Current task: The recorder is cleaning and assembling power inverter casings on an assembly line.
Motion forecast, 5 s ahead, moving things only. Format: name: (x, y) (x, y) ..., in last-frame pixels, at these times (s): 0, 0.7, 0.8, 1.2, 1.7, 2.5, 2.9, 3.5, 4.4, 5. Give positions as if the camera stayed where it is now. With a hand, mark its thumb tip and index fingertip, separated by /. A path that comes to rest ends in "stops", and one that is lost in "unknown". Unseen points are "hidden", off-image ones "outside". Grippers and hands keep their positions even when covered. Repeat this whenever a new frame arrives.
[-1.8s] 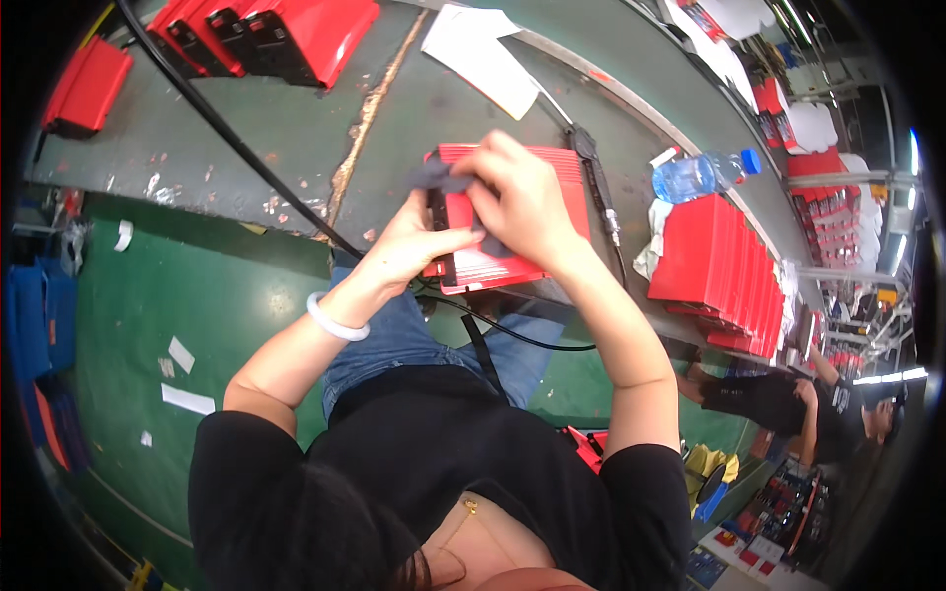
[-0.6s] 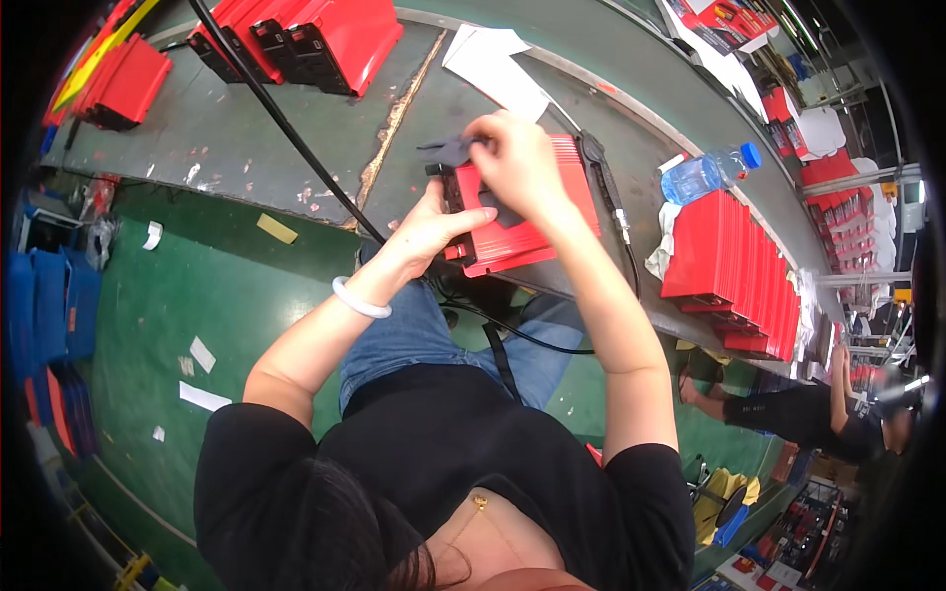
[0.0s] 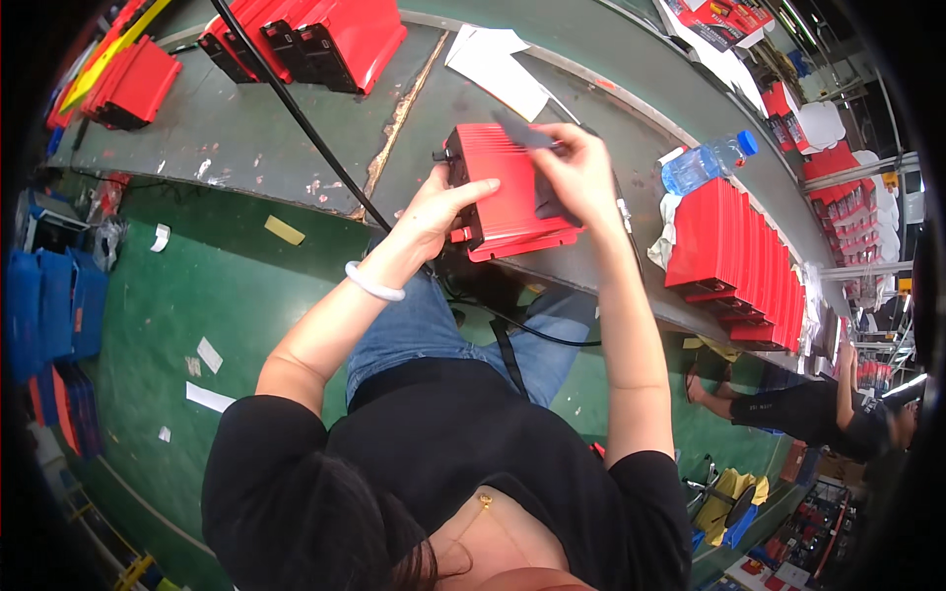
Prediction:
red power inverter: (513, 189) (537, 185) (544, 181) (562, 177) (553, 183) (541, 212) (555, 210) (555, 212) (563, 207) (550, 208)
dark gray wiping cloth: (538, 154) (448, 195) (424, 209) (704, 182) (646, 178) (580, 192) (505, 217) (657, 183) (368, 252) (588, 236)
left hand: (499, 185)/(474, 165) (490, 185)/(481, 157) (484, 187)/(483, 160) (529, 202)/(513, 129) (505, 228)/(497, 135) (508, 251)/(513, 184) (497, 250)/(500, 183) (506, 247)/(505, 184) (502, 224)/(509, 174) (504, 246)/(508, 184)
right hand: (532, 147)/(532, 132) (469, 195)/(448, 177) (471, 207)/(450, 189) (726, 161)/(728, 146) (655, 152)/(665, 136) (599, 212)/(597, 189) (536, 229)/(524, 202) (657, 198)/(670, 180) (420, 293)/(396, 271) (622, 249)/(615, 213)

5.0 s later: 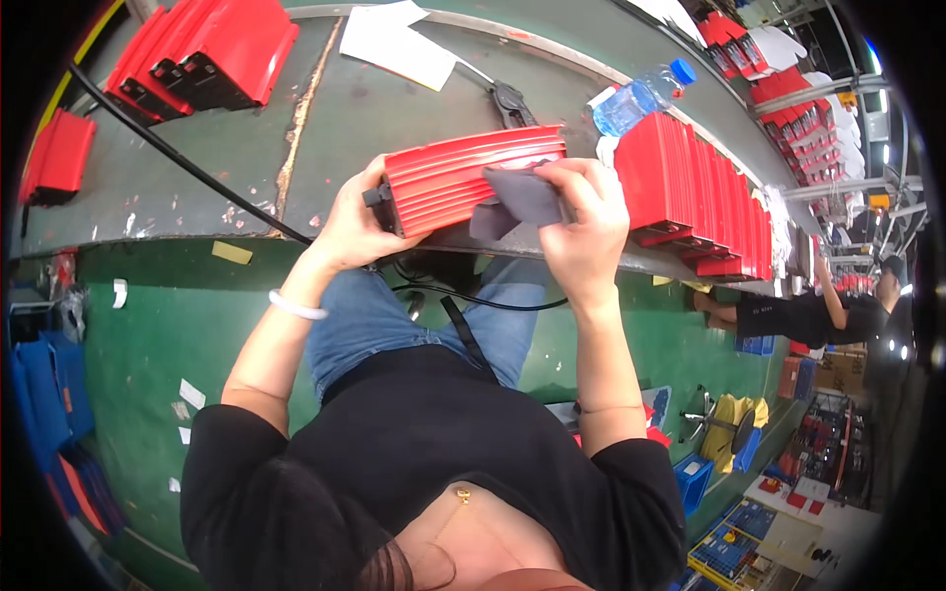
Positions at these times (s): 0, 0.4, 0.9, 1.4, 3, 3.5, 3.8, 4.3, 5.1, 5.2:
red power inverter: (471, 179) (471, 215) (459, 224) (460, 229) (479, 220) (488, 227) (473, 223) stops
dark gray wiping cloth: (516, 201) (506, 290) (497, 235) (471, 232) (491, 174) (365, 206) (457, 122) (438, 89) (538, 151) (522, 178)
left hand: (429, 229)/(422, 162) (429, 253)/(450, 206) (428, 268)/(451, 241) (426, 273)/(451, 251) (429, 264)/(457, 233) (430, 269)/(459, 231) (430, 267)/(460, 240) (426, 267)/(456, 239) (421, 265)/(448, 229) (421, 265)/(450, 229)
right hand: (558, 208)/(541, 171) (542, 258)/(536, 235) (514, 291)/(492, 224) (501, 237)/(476, 194) (481, 174)/(477, 169) (388, 190)/(386, 189) (471, 111)/(468, 109) (448, 68)/(442, 63) (563, 138)/(557, 134) (554, 167)/(549, 163)

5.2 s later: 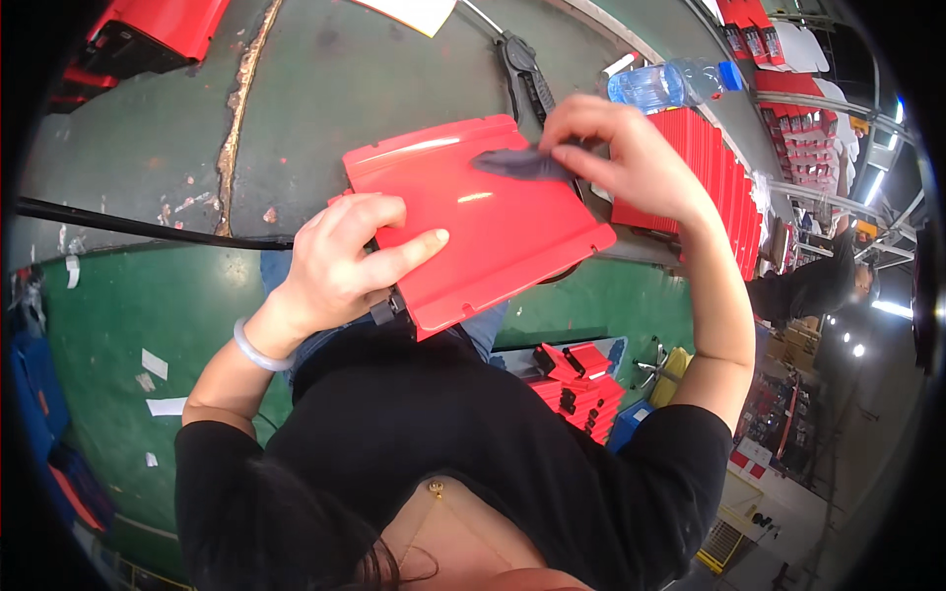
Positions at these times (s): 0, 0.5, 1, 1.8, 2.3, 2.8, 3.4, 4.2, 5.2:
red power inverter: (473, 222) (455, 224) (455, 229) (497, 197) (490, 204) (494, 172) (481, 168) (469, 147) (398, 104)
dark gray wiping cloth: (525, 163) (484, 238) (451, 199) (534, 132) (444, 133) (544, 92) (579, 137) (573, 191) (592, 172)
left hand: (399, 266)/(439, 234) (406, 256)/(442, 229) (432, 244)/(401, 166) (424, 232)/(432, 164) (422, 231)/(416, 167) (434, 215)/(418, 141) (427, 218)/(406, 140) (411, 205)/(388, 116) (275, 146)/(326, 91)
right hand: (565, 155)/(560, 148) (538, 257)/(514, 250) (507, 199)/(456, 194) (541, 115)/(554, 146) (480, 138)/(463, 154) (534, 81)/(547, 112) (595, 147)/(600, 136) (610, 178)/(608, 174) (635, 187)/(653, 177)

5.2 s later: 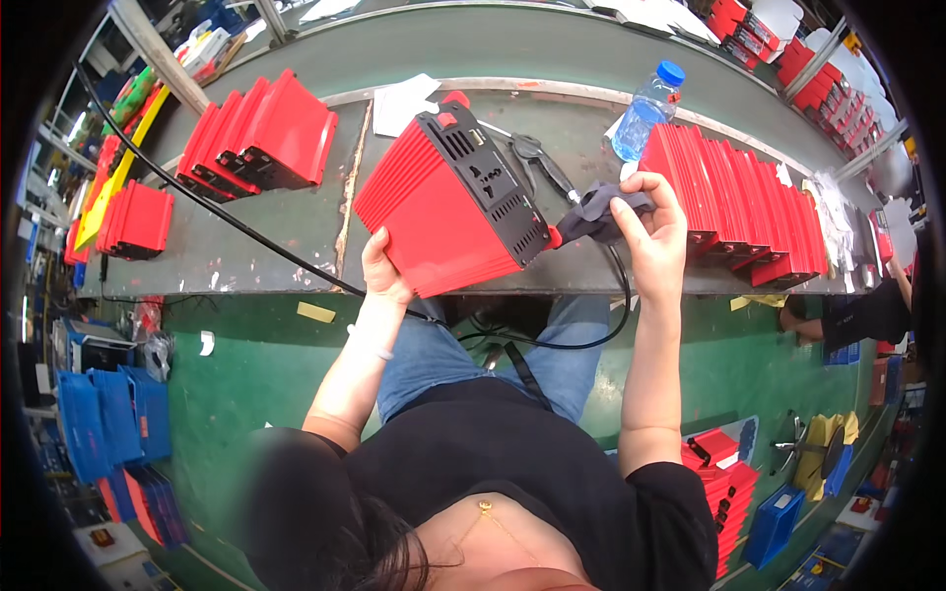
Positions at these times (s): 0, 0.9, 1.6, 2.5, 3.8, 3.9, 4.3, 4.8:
red power inverter: (451, 202) (510, 210) (479, 211) (459, 189) (446, 184) stops
dark gray wiping cloth: (600, 213) (570, 299) (573, 287) hidden (542, 121) stops
small white strip: hidden hidden hidden hidden (591, 5) (591, 5) (570, 17) (564, 7)
left hand: (371, 232)/(402, 199) (382, 155)/(450, 170) (390, 158)/(436, 171) (377, 248)/(385, 226) (381, 108)/(366, 86) (378, 113)/(365, 88) (369, 115)/(358, 94) (377, 114)/(365, 91)
right hand: (612, 200)/(623, 185) (591, 208)/(561, 201) (579, 191)/(554, 192) (502, 175)/(507, 179) (565, 23)/(564, 30) (579, 18)/(580, 24) (577, 17)/(580, 17) (559, 11)/(562, 13)

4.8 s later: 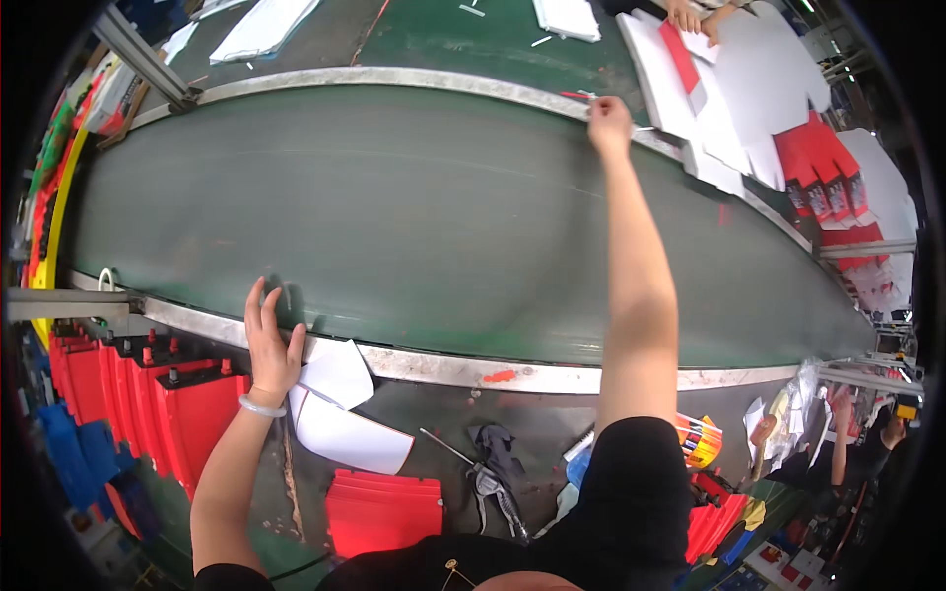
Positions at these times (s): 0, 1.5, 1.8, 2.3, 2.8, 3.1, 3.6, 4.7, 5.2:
small white strip: (596, 100) outside outside (385, 576) (341, 551) (341, 550) (341, 556) (356, 549) (610, 534)
left hand: (291, 330)/(270, 293) outside (426, 590)/(430, 581) (390, 560)/(385, 560) (370, 526)/(306, 504) (375, 529)/(311, 504) (375, 529)/(309, 505) (375, 535)/(312, 510) (348, 551)/(307, 533)
right hand: (584, 101)/(588, 102) outside (432, 581)/(428, 573) (399, 552)/(396, 549) (362, 530)/(357, 530) (364, 532)/(357, 529) (362, 538)/(351, 534) (382, 537)/(371, 534) (618, 531)/(622, 529)

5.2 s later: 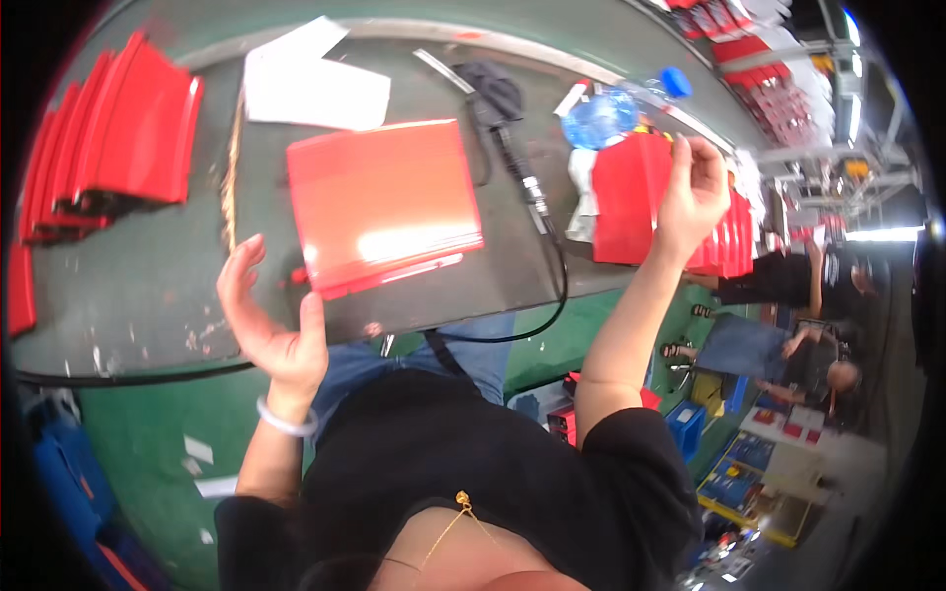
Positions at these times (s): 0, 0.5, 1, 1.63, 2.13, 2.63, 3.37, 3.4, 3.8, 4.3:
clear plastic bottle with blue cap: (621, 109) (612, 100) (657, 62) (498, 95) (562, 43) (596, 54) (584, 50) (579, 49) (598, 65) (585, 62)
small white strip: (670, 139) (670, 172) (696, 218) (629, 157) (631, 131) (637, 129) (530, 254) (534, 258) (503, 268) (359, 248)
left hand: (321, 276)/(252, 229) (643, 124)/(610, 56) (664, 101)/(677, 29) (481, 138)/(556, 48) (509, 47)/(619, 9) (528, 59)/(632, 32) (609, 60)/(608, 27) (605, 59)/(599, 27) (608, 56)/(603, 7) (282, 198)/(233, 148)
right hand: (675, 139)/(678, 136) (673, 182)/(678, 172) (692, 223)/(700, 219) (639, 173)/(656, 165) (631, 145)/(640, 135) (637, 137)/(636, 126) (530, 265)/(533, 257) (535, 268)/(537, 259) (511, 263)/(511, 258) (375, 248)/(372, 239)

